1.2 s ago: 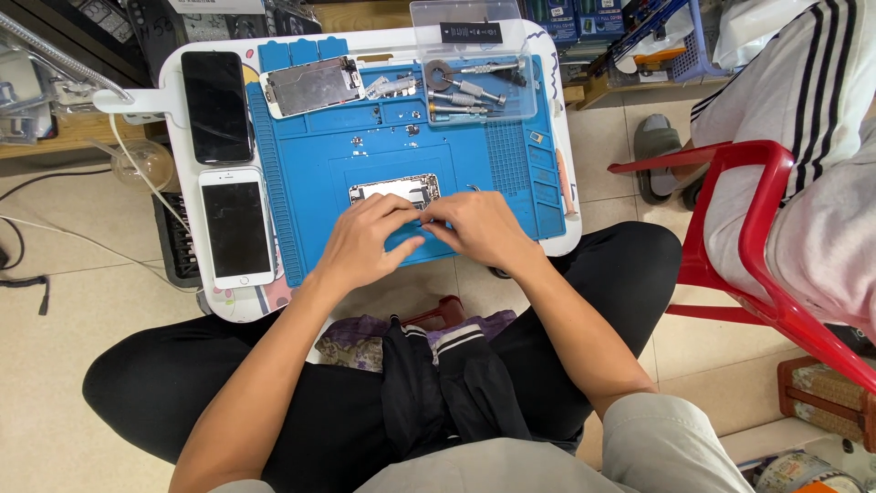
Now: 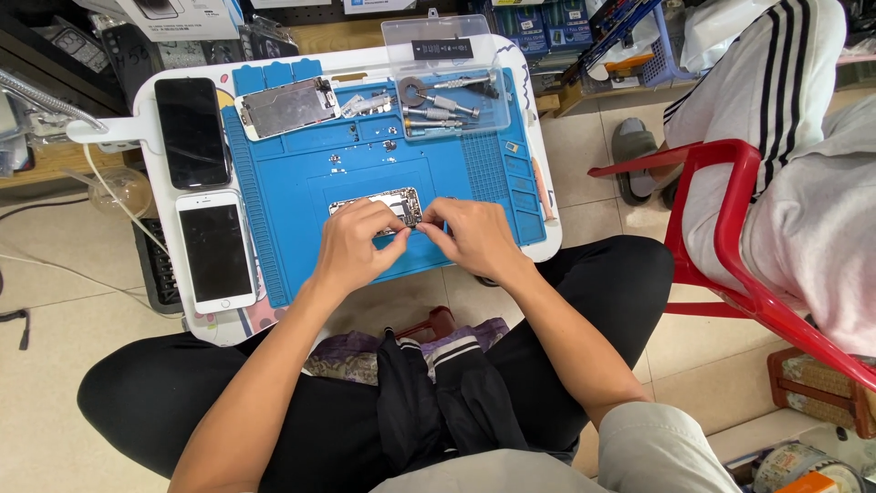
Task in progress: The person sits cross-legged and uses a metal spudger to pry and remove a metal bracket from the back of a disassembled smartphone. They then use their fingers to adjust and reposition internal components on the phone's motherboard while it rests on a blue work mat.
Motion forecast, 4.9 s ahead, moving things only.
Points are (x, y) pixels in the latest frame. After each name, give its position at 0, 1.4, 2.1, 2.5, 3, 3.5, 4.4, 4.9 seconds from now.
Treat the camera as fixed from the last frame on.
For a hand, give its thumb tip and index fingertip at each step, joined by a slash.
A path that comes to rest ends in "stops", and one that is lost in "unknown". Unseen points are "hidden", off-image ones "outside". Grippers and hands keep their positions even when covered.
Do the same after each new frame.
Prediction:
small black phone component: (413, 226) (412, 232) (401, 230) (425, 197) (447, 174) (427, 203) (417, 191) (405, 190)
left hand: (404, 228)/(400, 237) (406, 235)/(404, 241) (395, 233)/(397, 238) (368, 217)/(359, 227) (363, 243)/(351, 204) (361, 246)/(357, 200) (373, 238)/(361, 187) (375, 235)/(382, 205)
right hand: (425, 223)/(428, 227) (423, 232)/(427, 239) (412, 231)/(413, 237) (440, 198)/(430, 202) (459, 175)/(451, 171) (439, 201)/(430, 200) (422, 185)/(423, 180) (411, 184)/(410, 181)

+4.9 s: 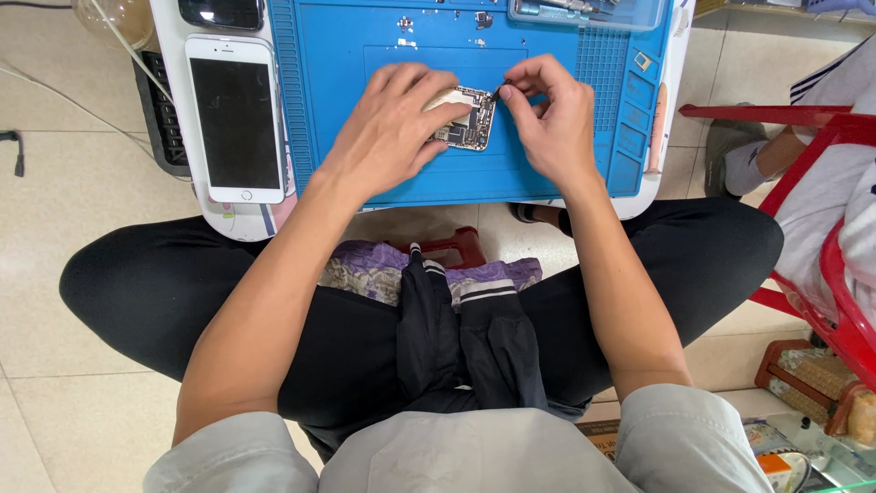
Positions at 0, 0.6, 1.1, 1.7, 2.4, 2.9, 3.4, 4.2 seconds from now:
right hand: (506, 86)/(506, 81) (503, 85)/(505, 81) (501, 83)/(499, 79) (499, 85)/(500, 75) (498, 94)/(499, 84) (496, 96)/(498, 89) (496, 99)/(498, 92) (494, 104)/(494, 97)

